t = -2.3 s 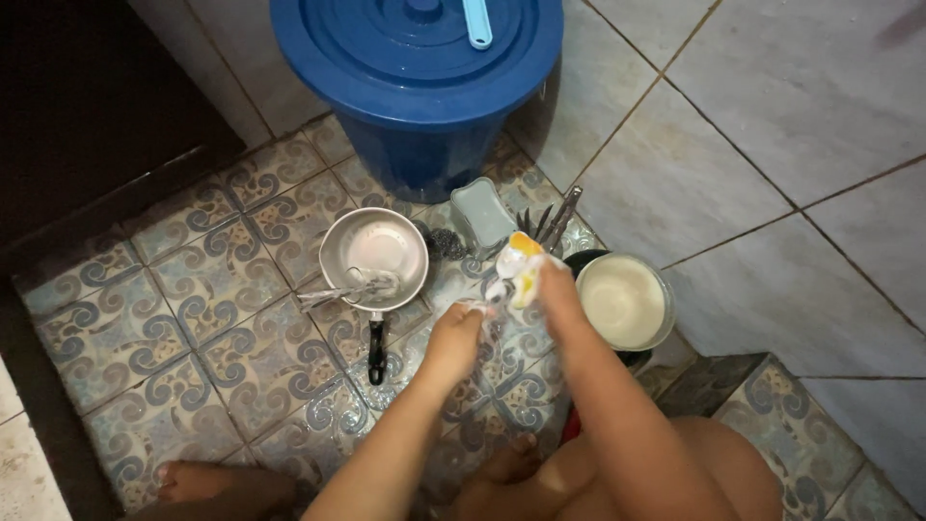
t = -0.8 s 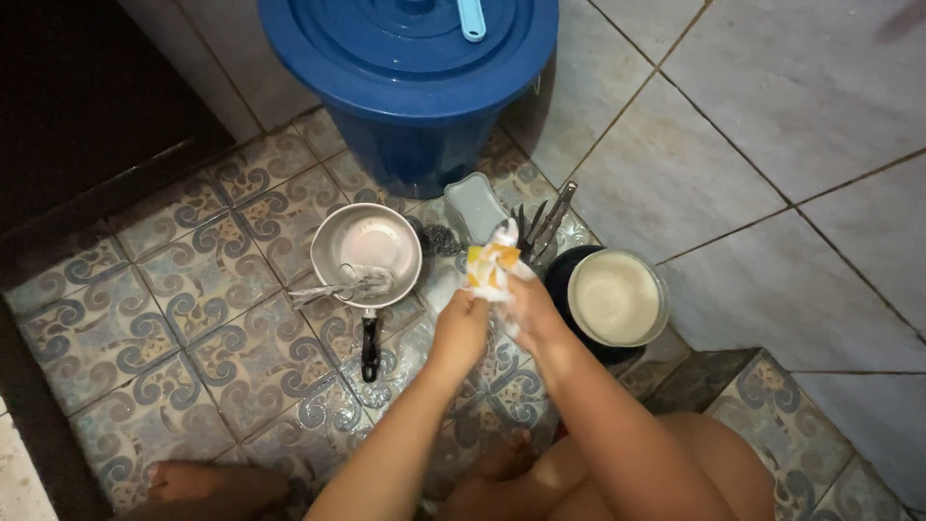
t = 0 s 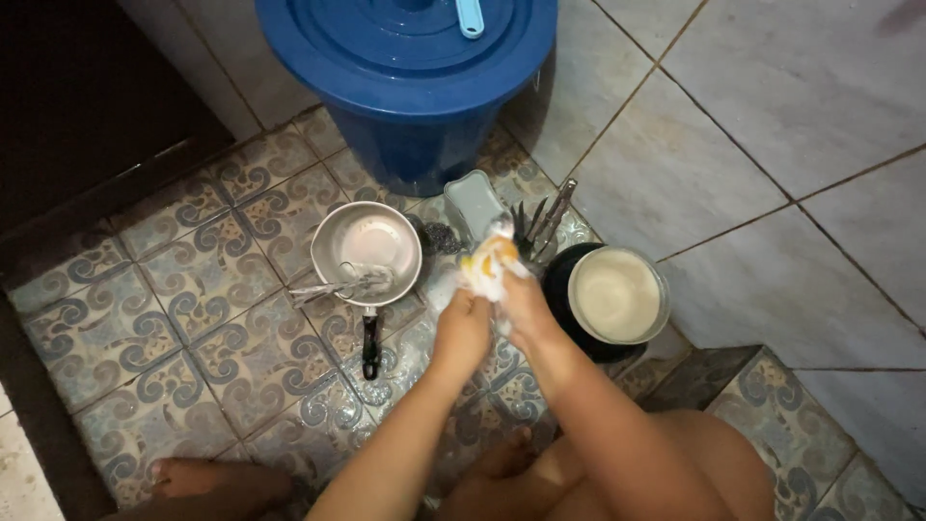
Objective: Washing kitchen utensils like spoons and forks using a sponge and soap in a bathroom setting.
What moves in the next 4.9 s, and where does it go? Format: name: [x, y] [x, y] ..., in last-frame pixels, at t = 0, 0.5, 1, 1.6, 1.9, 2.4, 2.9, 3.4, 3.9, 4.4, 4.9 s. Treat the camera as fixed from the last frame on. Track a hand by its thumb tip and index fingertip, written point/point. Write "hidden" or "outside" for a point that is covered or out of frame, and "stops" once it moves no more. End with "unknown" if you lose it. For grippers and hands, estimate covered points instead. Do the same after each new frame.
soapy yellow sponge: [489, 266] [482, 287] [469, 312] [489, 311] [490, 314] [494, 322] [515, 318] [520, 304] [524, 295] [521, 290] [533, 277]
metal spoon: [488, 260] [465, 266] [431, 261] [341, 276] [343, 279] [351, 283] hidden hidden hidden hidden hidden
metal spoon: hidden hidden hidden hidden hidden hidden hidden hidden [486, 276] [465, 275] [493, 303]
left hand: [485, 302]/[488, 311] [457, 263]/[468, 269] [405, 222]/[409, 222] [351, 271]/[354, 274] [339, 283]/[333, 275] [360, 277]/[353, 280] [387, 261]/[386, 252] [493, 258]/[481, 249] [486, 288]/[483, 285] [455, 302]/[450, 295] [470, 339]/[468, 329]
right hand: [502, 256]/[484, 254] [479, 290]/[465, 279] [475, 312]/[458, 296] [488, 304]/[475, 299] [492, 308]/[478, 304] [494, 319]/[483, 308] [514, 302]/[504, 304] [532, 283]/[525, 288] [545, 271]/[531, 283] [537, 282]/[530, 277] [534, 275]/[524, 267]

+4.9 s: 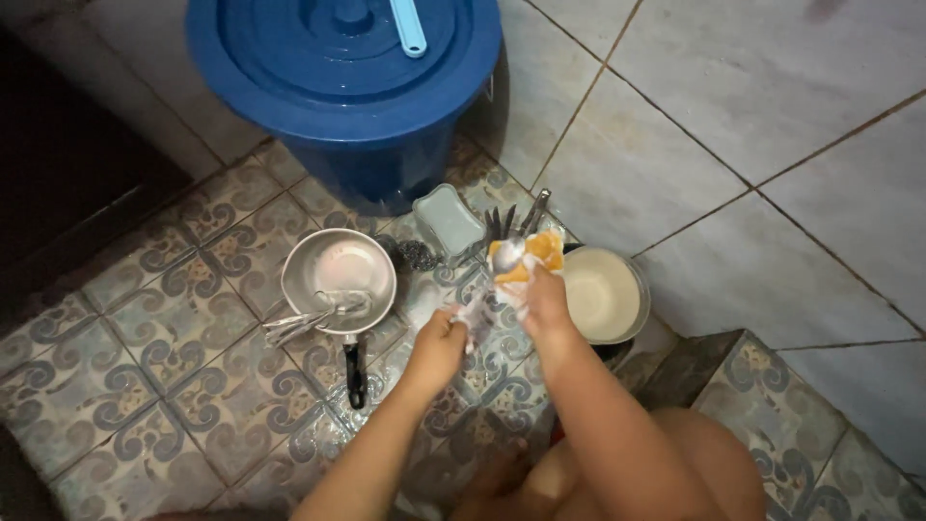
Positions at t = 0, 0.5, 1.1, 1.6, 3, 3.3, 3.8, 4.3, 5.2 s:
soapy yellow sponge: [527, 260] [516, 270] [513, 273] [496, 288] [540, 252] [490, 276] [510, 282] [493, 298] [515, 306]
metal spoon: [485, 288] [507, 320] [493, 313] [485, 298] [502, 302] [485, 272] [493, 265] [470, 265] [364, 261]
left hand: [461, 324]/[460, 313] [482, 346]/[492, 344] [488, 324]/[491, 346] [487, 314]/[493, 331] [505, 317]/[511, 333] [495, 294]/[503, 301] [485, 302]/[490, 319] [471, 244]/[480, 250] [378, 263]/[381, 262]
right hand: [528, 259]/[518, 250] [524, 255]/[510, 251] [511, 267]/[498, 258] [503, 274]/[485, 268] [538, 235]/[537, 219] [499, 252]/[488, 253] [510, 254]/[493, 255] [490, 274]/[476, 272] [507, 282]/[496, 285]

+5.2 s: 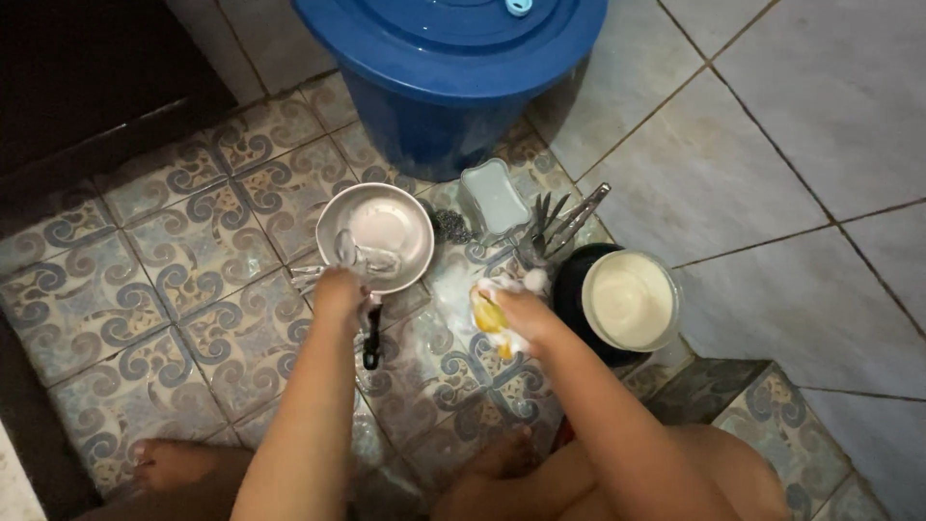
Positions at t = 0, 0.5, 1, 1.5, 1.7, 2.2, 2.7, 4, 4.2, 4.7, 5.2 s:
soapy yellow sponge: [495, 314] [509, 325] [510, 330] [501, 309] [504, 306] [509, 304] [514, 309] [517, 285] [510, 294] [527, 294] [483, 292]
metal spoon: [344, 272] [355, 281] [359, 264] [362, 270] [358, 309] [358, 309] [358, 309] hidden hidden hidden hidden
metal spoon: hidden hidden hidden hidden hidden hidden [482, 256] [469, 320] [486, 324] [499, 343] [468, 318]
left hand: [353, 272]/[356, 270] [365, 282]/[369, 298] [349, 272]/[349, 268] [384, 275]/[374, 271] [426, 266]/[414, 265] [484, 247]/[477, 244] [473, 251]/[472, 252] [462, 361]/[460, 365] [476, 362]/[473, 370] [483, 376]/[486, 381] [468, 343]/[473, 348]
right hand: [487, 289]/[476, 293] [502, 297]/[492, 306] [502, 303]/[494, 310] [522, 296]/[503, 300] [515, 299]/[504, 295] [536, 284]/[521, 290] [542, 292]/[530, 297] [527, 293]/[527, 271] [558, 284]/[519, 274] [527, 301]/[506, 279] [493, 297]/[476, 281]

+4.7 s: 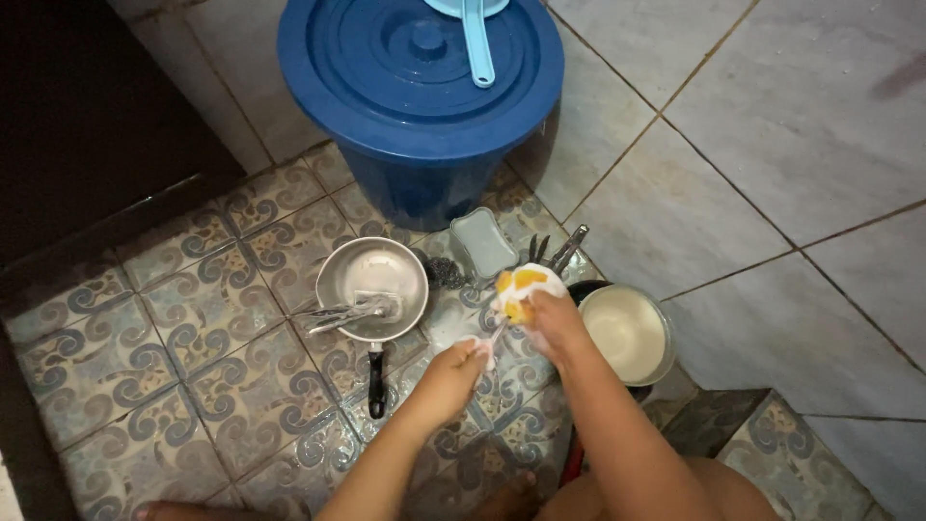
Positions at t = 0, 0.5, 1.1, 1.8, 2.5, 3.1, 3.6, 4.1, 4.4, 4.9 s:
soapy yellow sponge: [524, 291] [488, 292] [491, 284] [494, 277] [492, 285] [498, 299] [495, 298] [460, 334] [474, 334] [479, 331]
metal spoon: [499, 327] [462, 304] [462, 298] [461, 299] [468, 301] [472, 302] [478, 282] [425, 277] [422, 300] [459, 299]
left hand: [486, 353]/[489, 361] [474, 326]/[478, 333] [466, 329]/[466, 339] [467, 322]/[468, 326] [469, 324]/[469, 331] [480, 330]/[477, 337] [448, 301]/[440, 308] [424, 252]/[430, 247] [402, 240]/[410, 249] [459, 306]/[456, 302]
right hand: [524, 296]/[506, 279] [496, 295]/[482, 282] [491, 286]/[477, 271] [493, 285]/[483, 259] [493, 288]/[482, 273] [497, 298]/[483, 288] [493, 298]/[478, 287] [466, 336]/[450, 309] [472, 340]/[454, 322] [472, 330]/[464, 317]

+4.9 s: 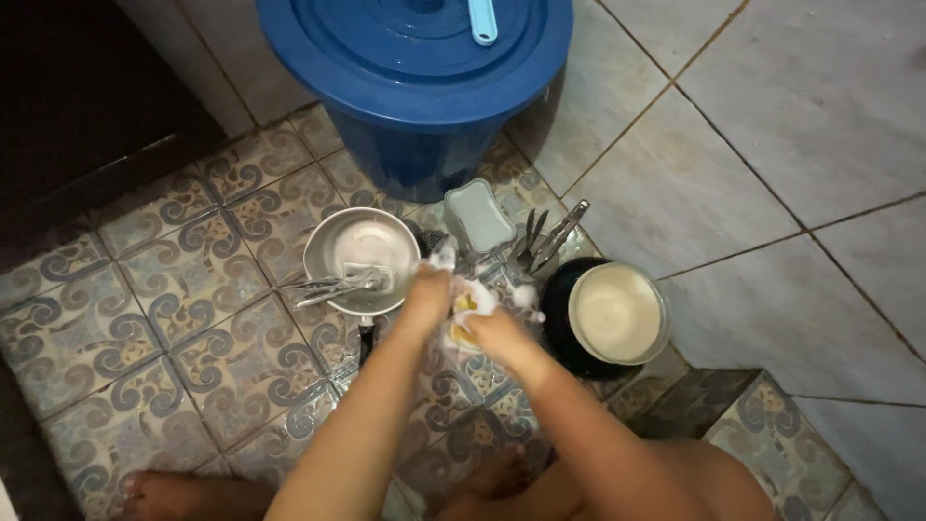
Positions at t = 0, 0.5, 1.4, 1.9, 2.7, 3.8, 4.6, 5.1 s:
soapy yellow sponge: [469, 316] [490, 324] [484, 336] [482, 329] [480, 328] [503, 319] [504, 295] [489, 293]
metal spoon: [449, 287] [340, 284] [332, 275] [304, 307] stops
metal spoon: hidden hidden hidden hidden [463, 272] [440, 285] [471, 331] [467, 325]
left hand: [447, 289]/[444, 284] [359, 284]/[350, 285] [354, 263]/[352, 256] [434, 260]/[429, 257] [464, 261]/[461, 258] [421, 325]/[410, 326] [456, 356]/[451, 361] [463, 345]/[460, 351]
right hand: [461, 315]/[453, 301] [483, 312]/[474, 302] [479, 315]/[475, 308] [486, 309]/[479, 310] [486, 305]/[487, 303] [504, 299]/[506, 298] [509, 287]/[518, 274] [498, 301]/[487, 295]

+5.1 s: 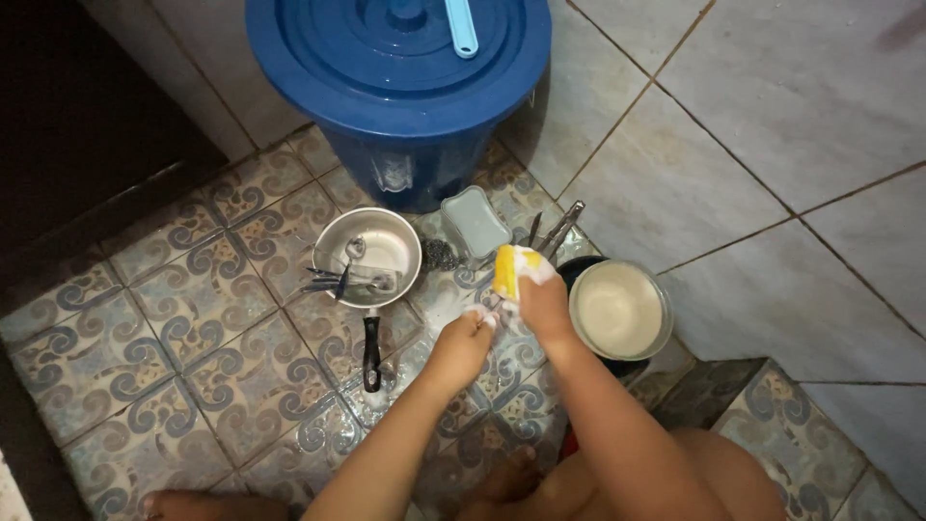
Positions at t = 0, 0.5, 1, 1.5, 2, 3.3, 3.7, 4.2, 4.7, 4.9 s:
soapy yellow sponge: [517, 271] [508, 281] [521, 275] [513, 287] [518, 281] [530, 285] [516, 297] [511, 296] [490, 307] [481, 311]
metal spoon: [496, 300] [494, 300] [503, 302] [501, 299] [500, 304] [506, 311] [503, 301] [508, 278] [469, 279] [460, 276]
left hand: [492, 318]/[490, 324] [491, 318]/[486, 326] [495, 323]/[489, 329] [494, 319]/[488, 326] [490, 325]/[487, 327] [500, 331]/[491, 342] [489, 326]/[487, 329] [499, 318]/[500, 319] [467, 279]/[477, 281] [454, 275]/[465, 273]
right hand: [525, 278]/[515, 273] [511, 290]/[505, 289] [529, 277]/[524, 268] [518, 289]/[504, 277] [524, 278]/[517, 262] [525, 280]/[521, 264] [518, 285]/[505, 276] [519, 273]/[508, 272] [483, 297]/[472, 286] [474, 307]/[460, 290]

